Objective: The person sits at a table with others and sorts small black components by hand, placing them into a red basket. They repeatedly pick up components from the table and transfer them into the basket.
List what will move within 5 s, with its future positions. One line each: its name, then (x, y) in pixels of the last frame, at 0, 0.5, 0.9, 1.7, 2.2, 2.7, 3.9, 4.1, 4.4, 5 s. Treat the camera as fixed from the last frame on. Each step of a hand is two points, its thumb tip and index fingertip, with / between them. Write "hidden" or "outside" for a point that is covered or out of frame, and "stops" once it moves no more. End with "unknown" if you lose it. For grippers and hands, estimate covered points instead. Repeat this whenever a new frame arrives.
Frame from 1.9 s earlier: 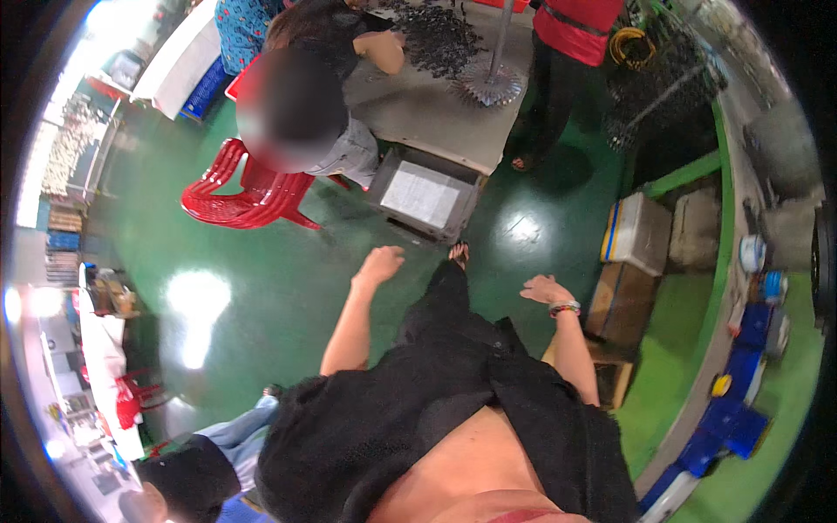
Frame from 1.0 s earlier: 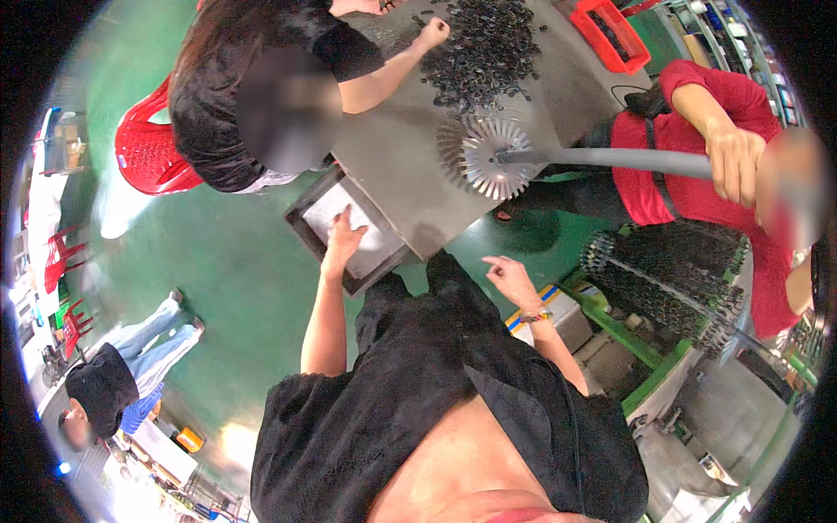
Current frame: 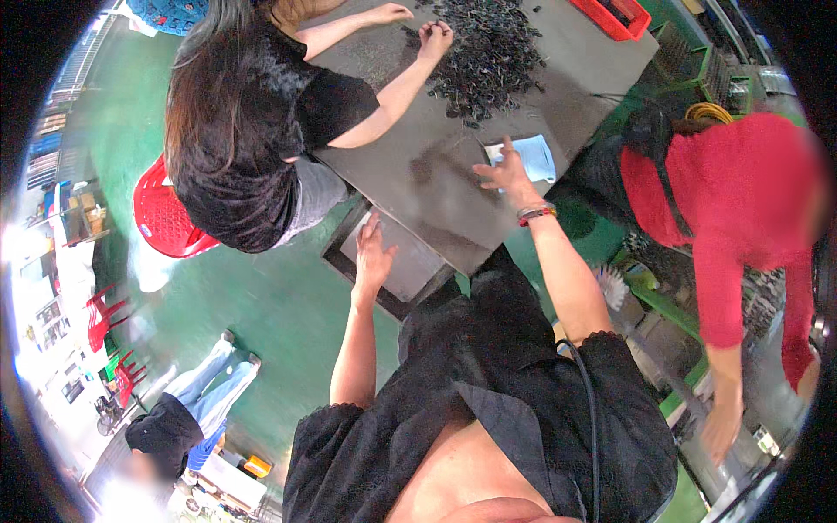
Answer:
red plastic armchair: (166, 216) (166, 216) (166, 216) (166, 216) (166, 216) (166, 216) (156, 192) (155, 219) (166, 216) (149, 172)
left hand: (394, 249)/(378, 217) (414, 253)/(405, 222) (392, 280)/(382, 257) (388, 325)/(369, 315) (309, 274)/(309, 255) (223, 260)/(229, 268) (142, 198)/(141, 182) (129, 224)/(127, 208) (130, 249)/(126, 238) (167, 135)/(159, 113)
right hand: (473, 168)/(505, 140) (527, 178)/(543, 200) (521, 194)/(540, 207) (514, 234)/(516, 236) (501, 261)/(500, 258) (447, 282)/(455, 271) (263, 297)/(267, 286) (271, 318)/(277, 310) (261, 297)/(271, 288) (184, 155)/(177, 134)

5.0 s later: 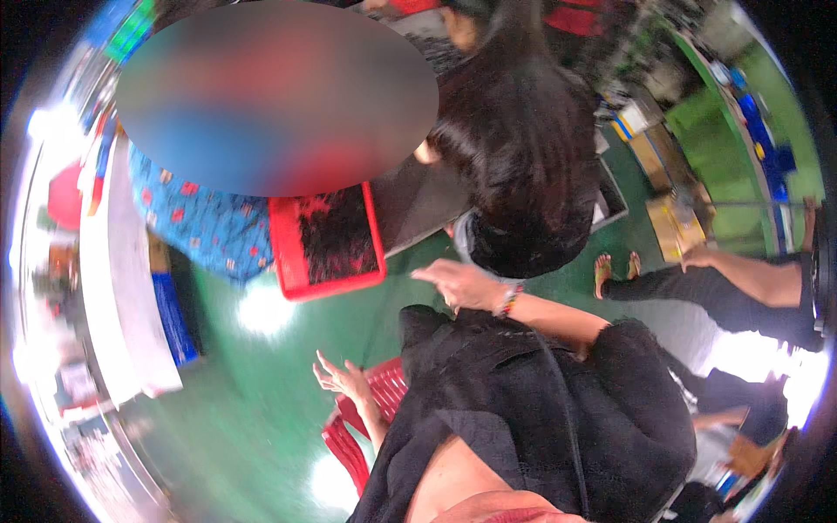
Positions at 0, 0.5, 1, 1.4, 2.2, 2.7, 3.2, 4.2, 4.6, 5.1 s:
red basket with black components: (328, 235) (333, 236) (332, 234) (349, 246) stops
handful of small black components: hidden hidden hidden hidden hidden (379, 140) (339, 149) hidden hidden hidden
left hand: (344, 368)/(314, 358) (304, 266)/(308, 257) (307, 232)/(312, 227) (331, 184)/(337, 170) (383, 129)/(366, 107) (381, 146)/(378, 135) (340, 147)/(340, 138) (332, 135)/(339, 129) (365, 177)/(355, 160) (365, 161)/(361, 160)
right hand: (439, 283)/(414, 274) (385, 247)/(385, 237) (316, 160)/(321, 127) (377, 127)/(400, 120) (425, 95)/(433, 82) (384, 139)/(386, 132) (363, 145)/(361, 142) (353, 144)/(350, 145) (384, 168)/(384, 167) (391, 175)/(395, 172)

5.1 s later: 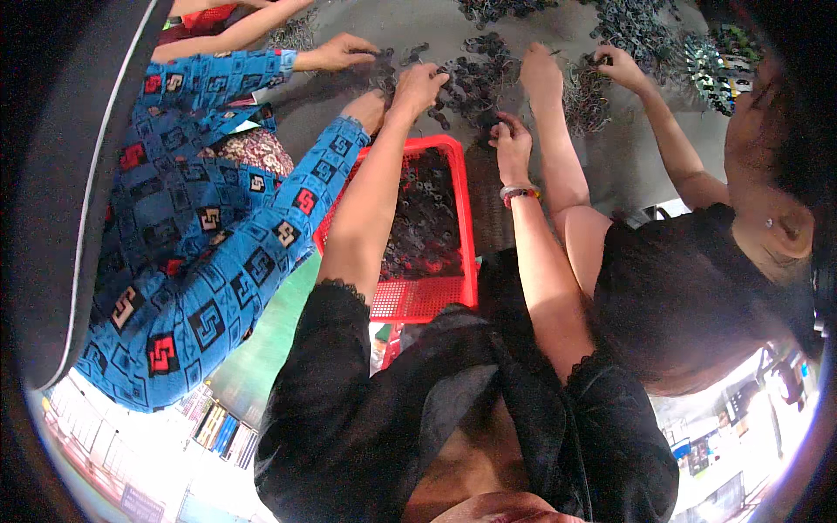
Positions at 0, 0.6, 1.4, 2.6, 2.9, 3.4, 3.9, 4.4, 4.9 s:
handful of small black components: (494, 126) (495, 123) (499, 137) (492, 133) (479, 138) (505, 154) (511, 188) (466, 205) hidden
left hand: (445, 84)/(437, 76) (452, 72)/(448, 69) (436, 84)/(439, 78) (457, 96)/(449, 66) (464, 89)/(457, 90) (453, 120)/(458, 101) (451, 106)/(443, 95) (438, 168)/(444, 142) (450, 91)/(445, 84)
right hand: (493, 124)/(498, 117) (493, 107)/(494, 97) (498, 127)/(500, 108) (483, 137)/(486, 127) (474, 140)/(479, 134) (504, 141)/(505, 142) (527, 163)/(494, 162) (463, 185)/(447, 188) (427, 236)/(416, 221)

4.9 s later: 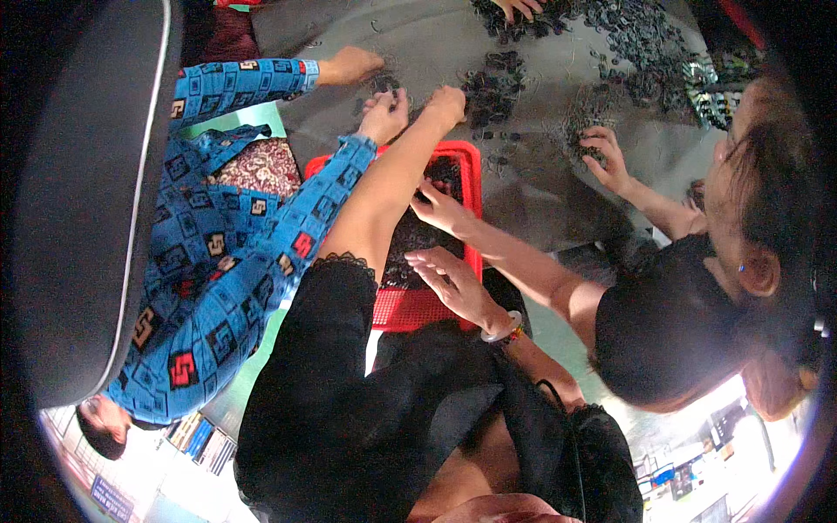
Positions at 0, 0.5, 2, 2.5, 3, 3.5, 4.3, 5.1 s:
handful of small black components: hidden hidden hidden hidden hidden (467, 72) (477, 78) (489, 94)
handful of small black components: hidden hidden (517, 111) (523, 111) (548, 153) (509, 97) (531, 115) (549, 154)
left hand: (458, 113)/(453, 105) (472, 84)/(470, 80) (471, 107)/(458, 104) (480, 69)/(488, 67) (496, 99)/(481, 86) (474, 49)/(480, 67) (481, 79)/(474, 88) (524, 116)/(516, 105)
right hand: (420, 271)/(411, 255) (507, 92)/(523, 65) (511, 113)/(515, 103) (520, 103)/(528, 106) (544, 137)/(538, 133) (510, 98)/(513, 99) (524, 103)/(526, 112) (546, 137)/(543, 141)

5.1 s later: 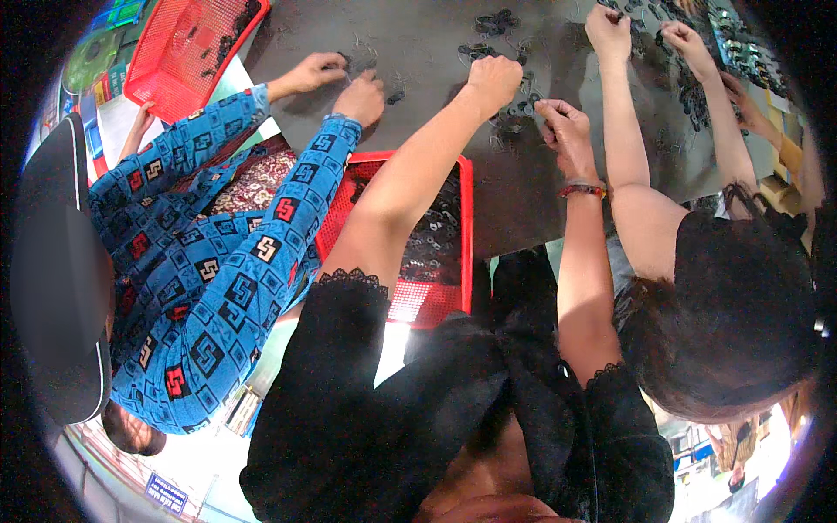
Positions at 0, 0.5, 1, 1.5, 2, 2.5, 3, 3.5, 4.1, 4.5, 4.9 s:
red basket with black components: (421, 235) (421, 235) (392, 263) (358, 316) (358, 316) hidden hidden hidden hidden hidden hidden
handful of small black components: (450, 74) (449, 94) hidden hidden hidden hidden hidden hidden hidden hidden hidden
handful of small black components: (547, 124) (532, 154) hidden hidden hidden hidden hidden hidden hidden hidden hidden
handful of small black components: hidden hidden hidden hidden hidden hidden hidden hidden hidden (495, 115) (527, 144)
left hand: (515, 86)/(504, 76) (446, 56)/(465, 88) (395, 264)/(388, 241) (496, 210)/(493, 189) (482, 139)/(478, 124) (489, 78)/(481, 75) (499, 100)/(487, 91) (475, 89)/(459, 91) (468, 98)/(462, 105) (465, 91)/(454, 83) (506, 118)/(498, 111)
right hand: (540, 106)/(539, 111) (539, 141)/(519, 139) (430, 247)/(441, 202) (524, 311)/(524, 284) (534, 266)/(527, 258) (522, 147)/(528, 126) (519, 134)/(521, 117) (520, 73)/(519, 62) (506, 106)/(506, 98) (490, 119)/(505, 121) (527, 138)/(522, 145)

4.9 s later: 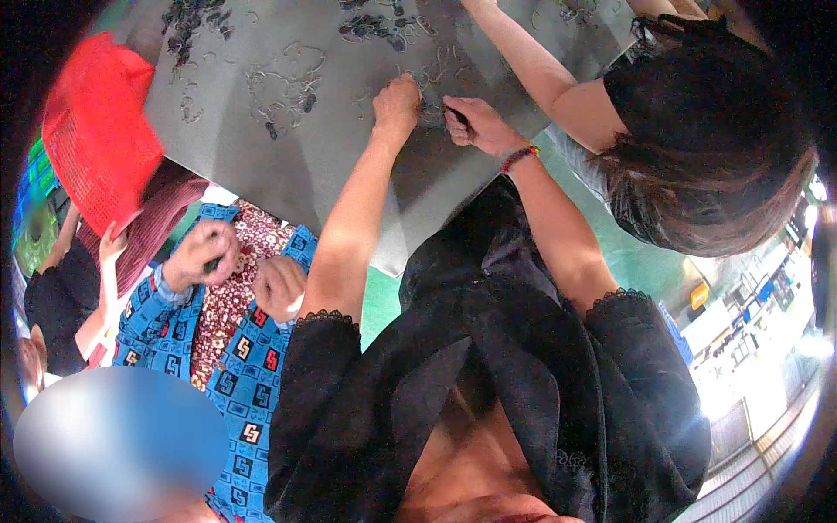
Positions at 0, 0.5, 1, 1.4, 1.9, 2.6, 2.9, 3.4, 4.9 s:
empty red basket: (102, 128) (102, 128) (102, 128) (102, 128) (102, 128) (364, 224) (380, 219) (441, 225) (497, 276)
handful of small black components: (458, 118) (437, 103) (507, 98) (524, 108) hidden hidden hidden hidden hidden
handful of small black components: hidden (386, 115) (447, 164) (500, 213) hidden hidden hidden hidden hidden
left hand: (422, 93)/(411, 88) (391, 87)/(402, 97) (452, 90)/(434, 82) (507, 200)/(518, 211) (586, 250)/(572, 235) (482, 224)/(462, 217) (485, 209)/(464, 198) (533, 203)/(509, 192) (508, 109)/(499, 98)
right hand: (454, 111)/(453, 121) (437, 103)/(449, 95) (499, 81)/(502, 94) (521, 76)/(507, 96) (537, 113)/(509, 133) (431, 43)/(426, 30) (455, 68)/(461, 62) (571, 156)/(570, 153) (555, 121)/(554, 108)

